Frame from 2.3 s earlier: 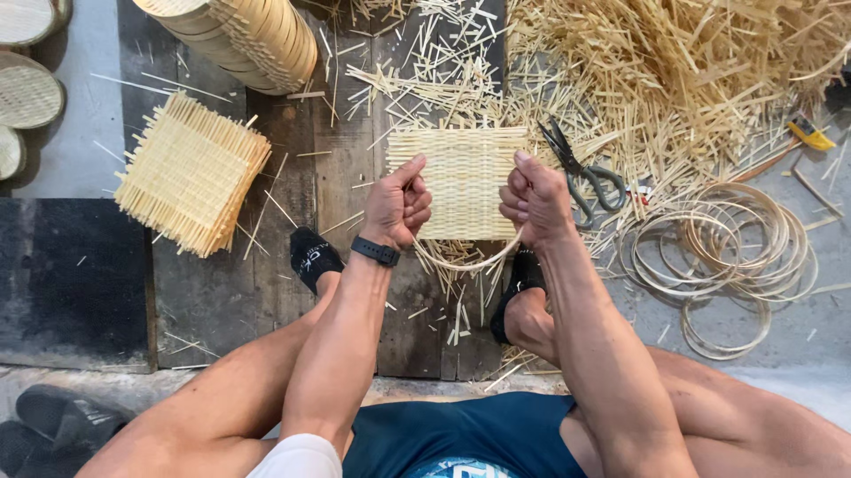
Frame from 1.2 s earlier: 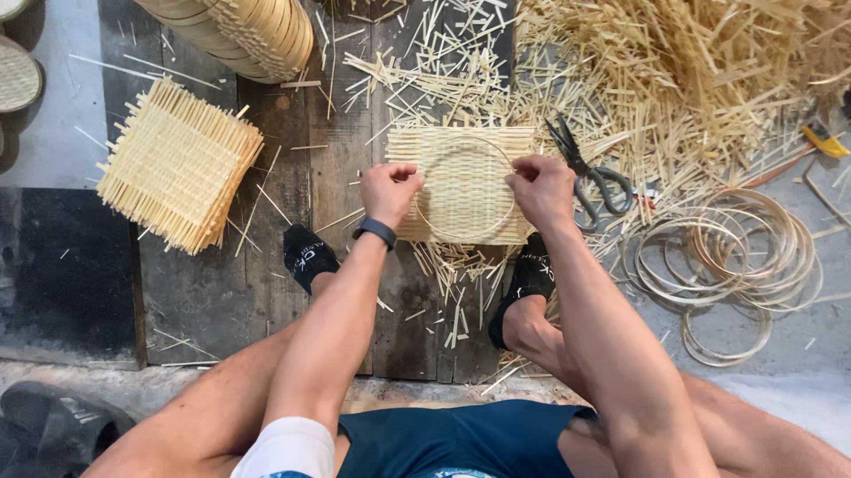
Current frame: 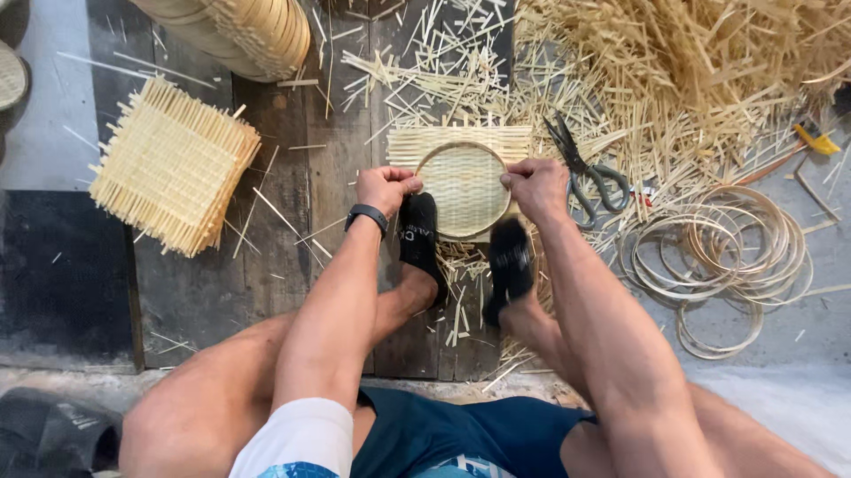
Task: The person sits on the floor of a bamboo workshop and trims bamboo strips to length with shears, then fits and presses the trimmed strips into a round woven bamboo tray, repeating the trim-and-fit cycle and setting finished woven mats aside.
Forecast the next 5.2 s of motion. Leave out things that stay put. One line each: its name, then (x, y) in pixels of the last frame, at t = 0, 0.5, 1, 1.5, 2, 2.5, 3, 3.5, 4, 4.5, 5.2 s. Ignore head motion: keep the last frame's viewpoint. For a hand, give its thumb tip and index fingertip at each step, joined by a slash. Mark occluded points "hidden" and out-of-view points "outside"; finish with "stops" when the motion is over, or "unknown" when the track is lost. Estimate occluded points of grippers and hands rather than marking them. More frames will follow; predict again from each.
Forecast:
woven bamboo mat: (461, 182) (485, 151) (466, 149) (512, 209) (623, 267) (590, 211) (584, 173) (563, 171) (564, 165) (574, 168) (608, 158)
thin bamboo hoop: (461, 190) (474, 187) (475, 182) (480, 219) (536, 226) hidden hidden hidden hidden hidden hidden
large metal shears: (584, 171) (584, 171) (584, 171) (584, 171) (713, 225) (629, 183) (628, 235) (595, 209) (603, 187) (609, 181) (617, 169)
round dark wooden mold: hidden hidden hidden hidden (524, 203) (515, 210) (527, 184) (527, 185) (532, 181) (540, 187) (561, 185)
left hand: (423, 178)/(417, 173) (459, 140)/(465, 127) (452, 131)/(455, 127) (473, 152)/(467, 161) (501, 262)/(516, 251) (531, 244)/(513, 179) (536, 224)/(547, 156) (537, 213)/(516, 159) (531, 219)/(535, 158) (523, 217)/(558, 170) (559, 221)/(548, 149)
right hand: (502, 177)/(509, 167) (442, 236)/(448, 170) (451, 193)/(449, 147) (490, 151)/(489, 157) (702, 249)/(707, 255) (618, 221)/(638, 199) (603, 259)/(617, 248) (596, 225)/(612, 219) (611, 195)/(623, 191) (612, 189)/(630, 183) (617, 187)/(637, 173)

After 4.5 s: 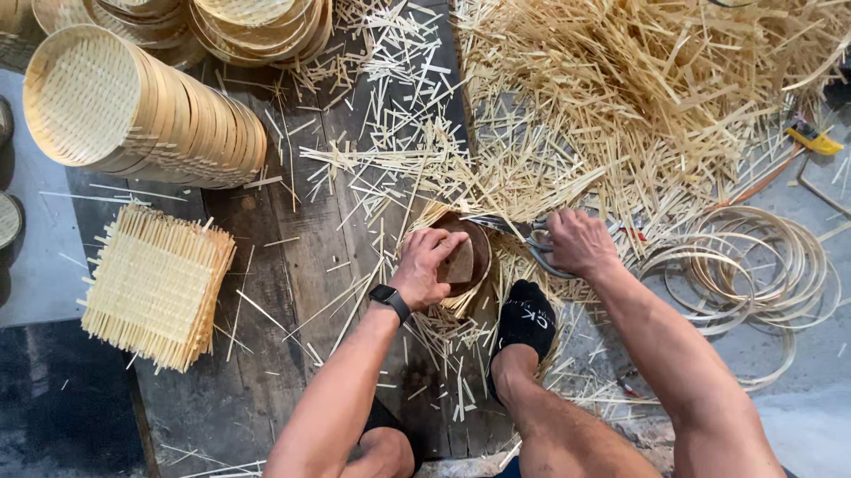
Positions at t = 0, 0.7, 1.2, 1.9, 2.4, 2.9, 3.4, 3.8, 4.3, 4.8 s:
woven bamboo mat: (449, 255) (468, 248) (464, 245) (469, 245) (482, 259) hidden hidden hidden hidden hidden
large metal shears: (527, 232) (523, 225) (527, 229) (522, 224) (524, 240) (527, 238) (534, 235) (539, 229) (549, 226) (610, 222)
round dark wooden mold: (453, 254) (468, 252) (462, 257) (467, 252) (479, 266) (473, 270) (472, 259) (475, 259) (476, 255) (489, 279)
left hand: (444, 284)/(465, 236) (475, 286)/(448, 221) (449, 290)/(476, 228) (471, 277)/(461, 218) (470, 294)/(483, 236) (465, 294)/(483, 236) (494, 287)/(470, 221) (500, 291)/(490, 223) (507, 271)/(444, 226) (470, 222)/(460, 218)
right hand: (537, 236)/(556, 225) (537, 236)/(557, 217) (539, 236)/(570, 219) (544, 240)/(559, 229) (545, 258)/(569, 229) (546, 248)/(564, 236) (563, 245)/(568, 233) (551, 245)/(576, 236) (556, 242)/(575, 233) (536, 252)/(538, 239)

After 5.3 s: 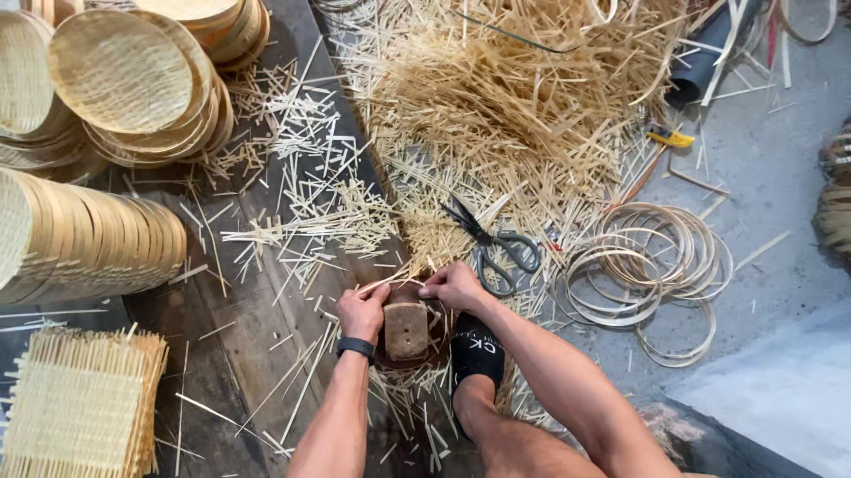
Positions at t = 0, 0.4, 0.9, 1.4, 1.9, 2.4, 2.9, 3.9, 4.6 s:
woven bamboo mat: hidden hidden hidden hidden (378, 311) (378, 297) (351, 298) outside (12, 203)
thin bamboo hoop: hidden hidden hidden hidden (375, 309) (378, 296) (353, 297) (3, 180) (3, 174)
round dark wooden mold: (406, 328) (406, 328) (404, 329) (396, 322) (411, 321) (418, 313) (430, 332) (417, 313) (367, 287)
left hand: (387, 285)/(378, 282) (379, 287)/(370, 282) (370, 332)/(359, 324) (383, 351)/(384, 342) (367, 335)/(360, 313) (340, 282)/(352, 310) (403, 305)/(380, 290) (48, 226)/(54, 215) (341, 280)/(333, 271)
right hand: (421, 294)/(426, 288) (421, 294)/(429, 283) (432, 314)/(436, 313) (428, 327)/(426, 329) (415, 328)/(428, 289) (428, 317)/(428, 285) (462, 331)/(438, 305) (460, 301)/(438, 283) (423, 272)/(424, 282)

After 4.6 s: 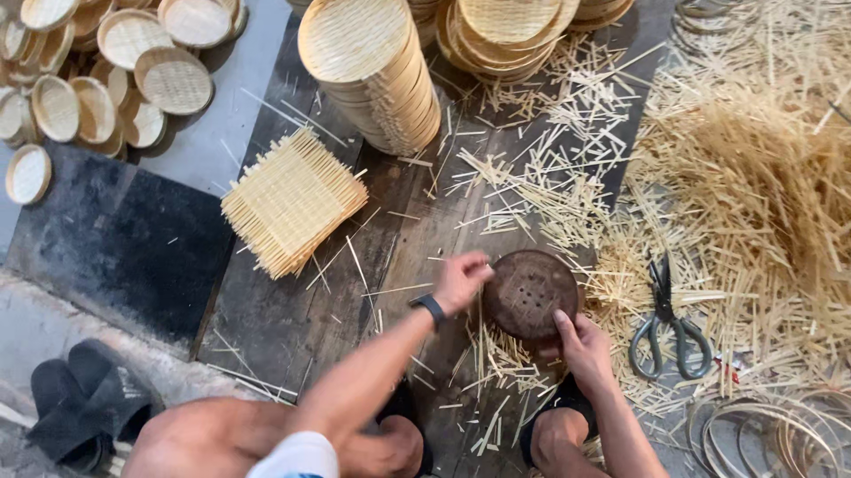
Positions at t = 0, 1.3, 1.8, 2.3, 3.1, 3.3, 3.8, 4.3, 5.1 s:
woven bamboo mat: (293, 200) (297, 193) (299, 201) (303, 201) (334, 186) (536, 278) (553, 314) (545, 320) (566, 338)
left hand: (493, 267)/(490, 254) (323, 257)/(308, 225) (315, 252)/(294, 216) (312, 239)/(293, 208) (302, 209)/(308, 199) (472, 313)/(494, 295) (501, 294)/(484, 267) (486, 301)/(483, 280) (501, 307)/(479, 261)
right hand: (562, 314)/(551, 321) (591, 335)/(577, 332) (589, 331)/(575, 330) (593, 332)/(578, 329) (600, 336)/(583, 332) (641, 337)/(607, 329) (577, 326)/(582, 315) (568, 330)/(582, 323) outside

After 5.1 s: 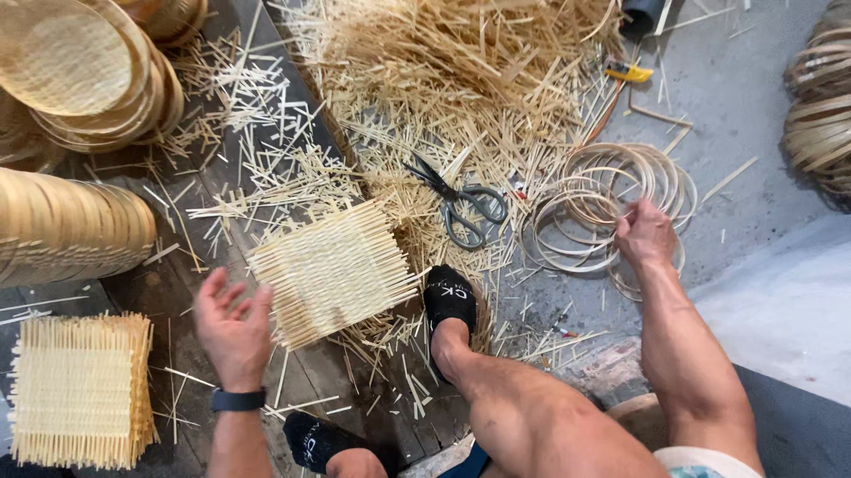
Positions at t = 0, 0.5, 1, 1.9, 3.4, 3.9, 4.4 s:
thin bamboo hoop: (614, 193) (612, 198) (574, 157) (391, 333) (344, 249) stops
left hand: (268, 287)/(221, 271) (320, 312)/(297, 287) (382, 265)/(383, 247) (258, 225)/(316, 290) (294, 253)/(289, 248) (304, 257)/(298, 255) (309, 258)/(302, 255)
right hand: (621, 217)/(631, 209) (626, 224)/(635, 220) (580, 189)/(600, 191) (329, 288)/(305, 289) (384, 222)/(389, 212) (374, 230)/(380, 221) (371, 230)/(378, 222)

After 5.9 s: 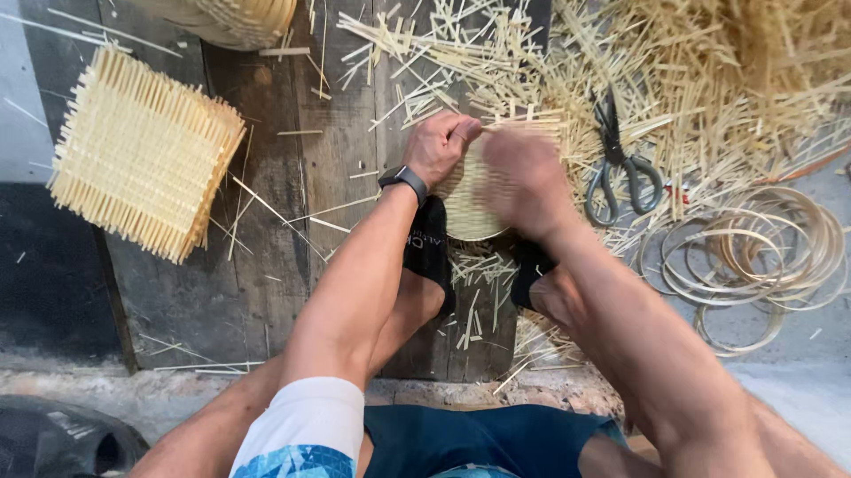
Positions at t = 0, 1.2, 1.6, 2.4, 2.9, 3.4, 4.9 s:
large metal shears: (617, 161) (620, 155) (614, 194) (570, 211) (566, 193) (559, 180) (574, 173)
round dark wooden mold: hidden (480, 177) (477, 183) (480, 181) (495, 190) (503, 201) (498, 185)
woven bamboo mat: (476, 186) (526, 202) (513, 185) (509, 189) (529, 201) (543, 210) (548, 184)
left hand: (481, 120)/(477, 123) (502, 210)/(466, 153) (494, 213)/(490, 152) (499, 214)/(466, 152) (512, 225)/(487, 159) (494, 236)/(520, 167) (519, 213)/(490, 155)
right hand: (465, 187)/(472, 142) (607, 202)/(650, 168) (591, 224)/(600, 220) (556, 224)/(590, 222) (561, 203)/(598, 184) (573, 199)/(606, 175) (580, 185)/(609, 152)

